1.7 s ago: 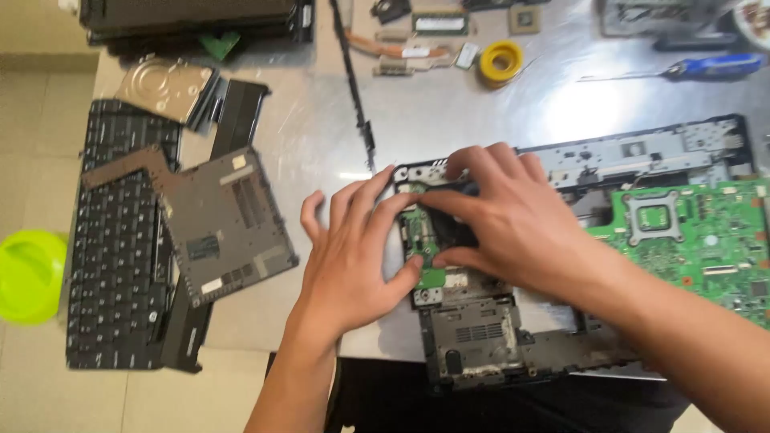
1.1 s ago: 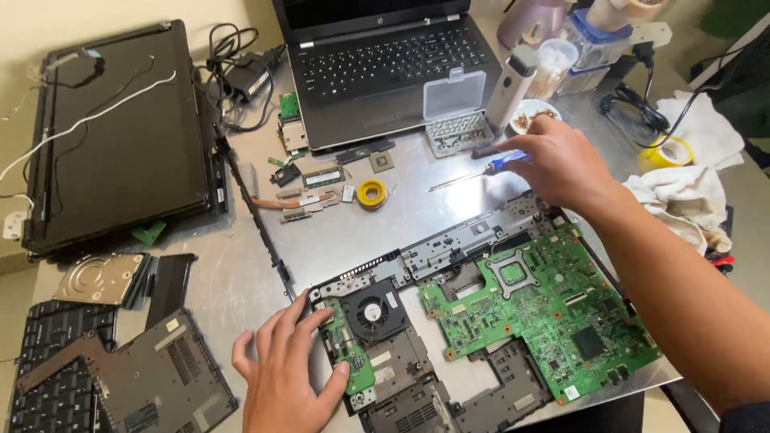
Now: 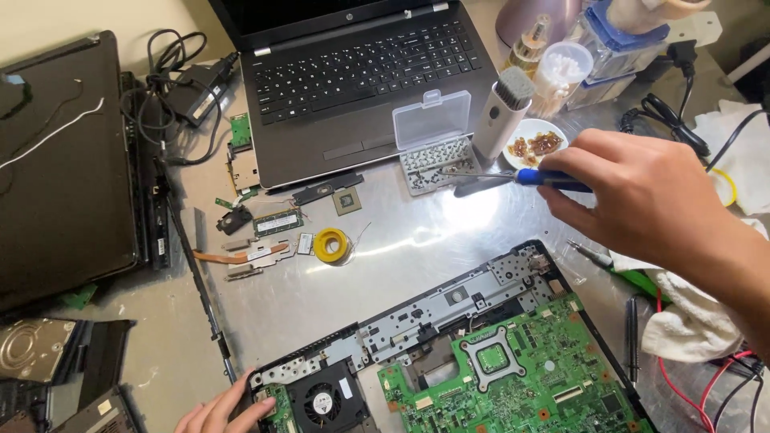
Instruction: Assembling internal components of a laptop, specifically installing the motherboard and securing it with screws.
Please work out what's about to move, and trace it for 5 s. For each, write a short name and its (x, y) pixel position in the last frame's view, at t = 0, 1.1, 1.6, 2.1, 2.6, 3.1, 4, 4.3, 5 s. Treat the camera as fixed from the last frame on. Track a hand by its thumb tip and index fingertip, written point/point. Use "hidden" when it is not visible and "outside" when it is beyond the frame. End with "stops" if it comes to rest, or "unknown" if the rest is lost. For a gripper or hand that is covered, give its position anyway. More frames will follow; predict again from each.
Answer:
blue-handled screwdriver: (529, 177) (466, 323) outside outside outside outside outside outside outside
tiny screw: hidden (340, 303) outside outside outside hidden hidden hidden hidden
left hand: (281, 424)/(280, 394) outside/(213, 431) outside outside outside outside outside outside outside
right hand: (540, 189)/(547, 168) (498, 312)/(495, 287) outside/(435, 394) outside/(418, 397) outside outside outside outside outside

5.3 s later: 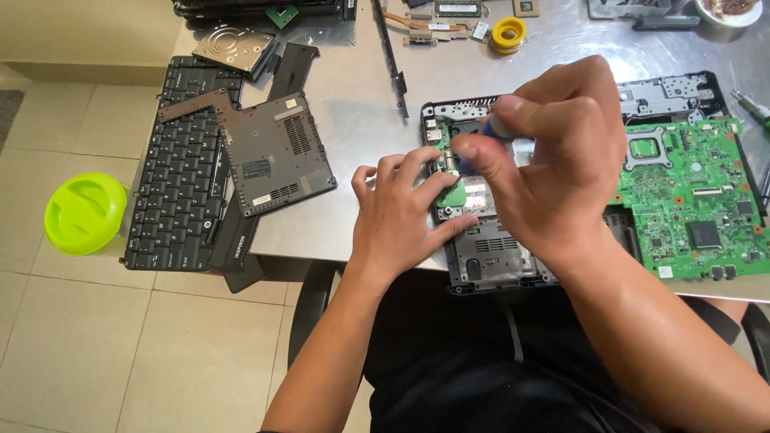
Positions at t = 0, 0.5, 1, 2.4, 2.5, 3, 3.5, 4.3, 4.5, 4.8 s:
blue-handled screwdriver: (491, 130) (476, 120) (497, 133) (517, 178) (512, 182) (498, 140) (483, 130) (509, 128) (508, 136) (518, 144)
left hand: (474, 221)/(452, 185) (476, 215)/(453, 178) (473, 211)/(450, 176) (462, 205)/(447, 165) (463, 222)/(447, 162) (460, 236)/(447, 163) (463, 232)/(449, 158) (438, 182)/(449, 165) stops
right hand: (461, 140)/(515, 112) (498, 112)/(503, 101) (529, 172)/(550, 127) (544, 209)/(557, 154) (574, 173)/(534, 160) (519, 179)/(561, 114) (517, 126)/(506, 102) (554, 145)/(568, 86) (575, 149)/(559, 104) (557, 159)/(585, 108)

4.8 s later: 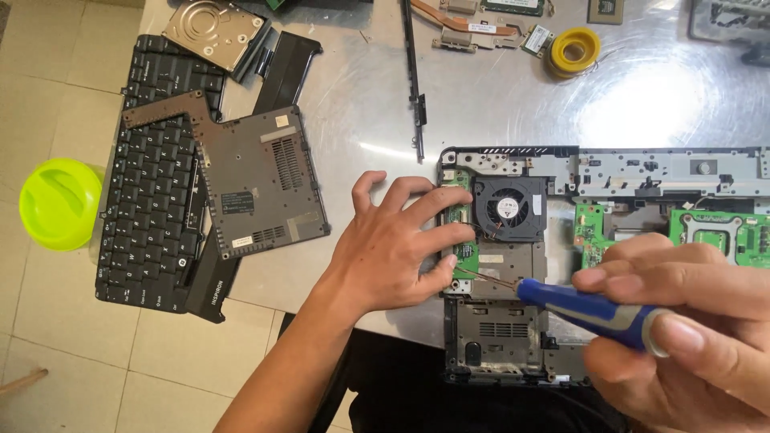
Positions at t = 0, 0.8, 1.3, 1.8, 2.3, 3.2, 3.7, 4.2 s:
blue-handled screwdriver: (561, 301) (528, 292) (532, 290) (518, 301) (524, 292) outside outside outside
left hand: (452, 257)/(466, 240) (450, 251)/(468, 237) (448, 250)/(466, 236) (449, 253)/(466, 239) (448, 251)/(466, 238) (460, 261)/(473, 236) (458, 264)/(473, 235) (467, 270)/(480, 238)
right hand: (609, 338)/(671, 306) (576, 312)/(568, 257) (552, 334)/(629, 287) (569, 338)/(593, 322) (537, 312)/(594, 300) outside outside outside

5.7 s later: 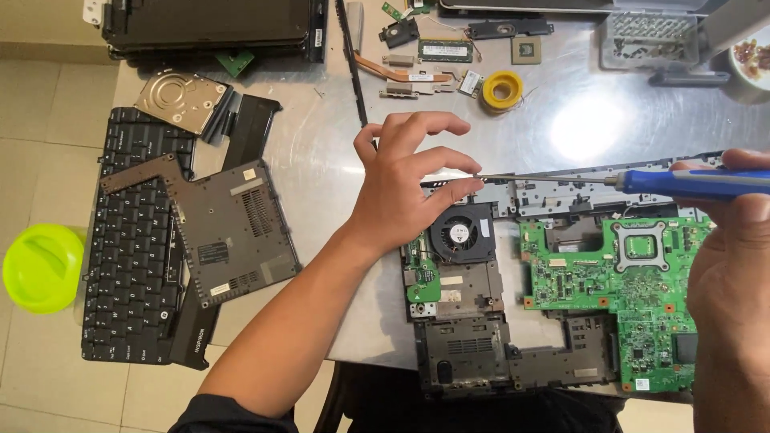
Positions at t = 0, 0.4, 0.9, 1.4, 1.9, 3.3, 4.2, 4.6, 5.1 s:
blue-handled screwdriver: (640, 182) (637, 182) (613, 200) (569, 207) (530, 201) (429, 159) (394, 153) (410, 146) (387, 148)
left hand: (482, 184)/(478, 178) (483, 179)/(476, 185) (473, 181)/(462, 187) (392, 186)/(410, 151) (404, 200)/(407, 186) (398, 197)/(398, 189) stops
right hand: (755, 192)/(740, 157) (755, 196)/(745, 155) (710, 218)/(719, 178) (675, 217)/(659, 171) (608, 219)/(630, 191) (439, 189)/(498, 144) (428, 158)/(431, 139) (425, 152)/(456, 123) (411, 173)/(414, 125)

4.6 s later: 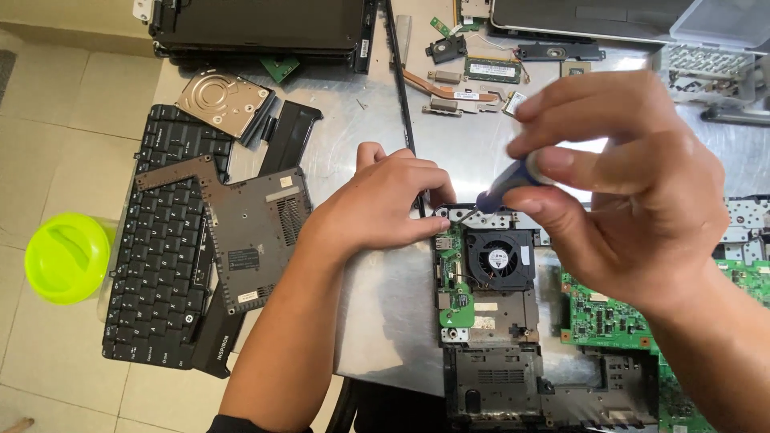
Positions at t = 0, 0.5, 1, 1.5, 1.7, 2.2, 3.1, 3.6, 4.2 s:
blue-handled screwdriver: (503, 189) (482, 191) (485, 200) (495, 199) (497, 203) (492, 200) (492, 208) (506, 203) (490, 202)
right hand: (519, 196)/(562, 171) (509, 221)/(515, 170) (511, 208)/(532, 187) (531, 215)/(543, 176) (507, 215)/(556, 186) (524, 228)/(544, 168) (510, 217)/(544, 196) (511, 213)/(573, 196) (536, 212)/(528, 197)

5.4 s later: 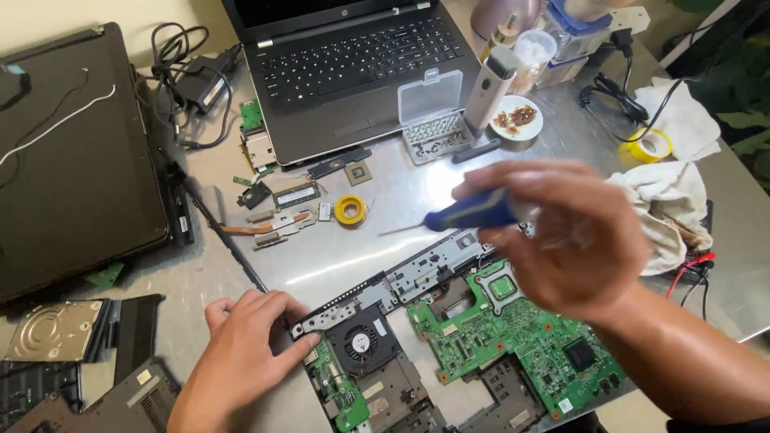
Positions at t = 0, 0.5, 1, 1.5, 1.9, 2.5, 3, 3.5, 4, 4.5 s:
blue-handled screwdriver: (455, 216) (508, 114) (489, 115) (496, 117) (465, 205) (459, 265) (475, 274) (476, 285) (466, 289) (466, 289)
tiny screw: hidden hidden hidden hidden (349, 236) (344, 310) (358, 317) (362, 324) stops
left hand: (316, 339)/(306, 325) (312, 334)/(302, 323) (315, 335)/(300, 325) (307, 314)/(300, 282) (322, 299)/(311, 275) (348, 321)/(341, 317) (355, 322)/(339, 331) (364, 326)/(344, 335) stops
right hand: (492, 234)/(529, 187) (530, 118)/(562, 91) (507, 121)/(530, 94) (516, 119)/(547, 94) (522, 200)/(541, 166) (520, 258)/(517, 228) (533, 264)/(529, 241) (536, 283)/(531, 252) (526, 286)/(524, 253) (527, 288)/(526, 250)

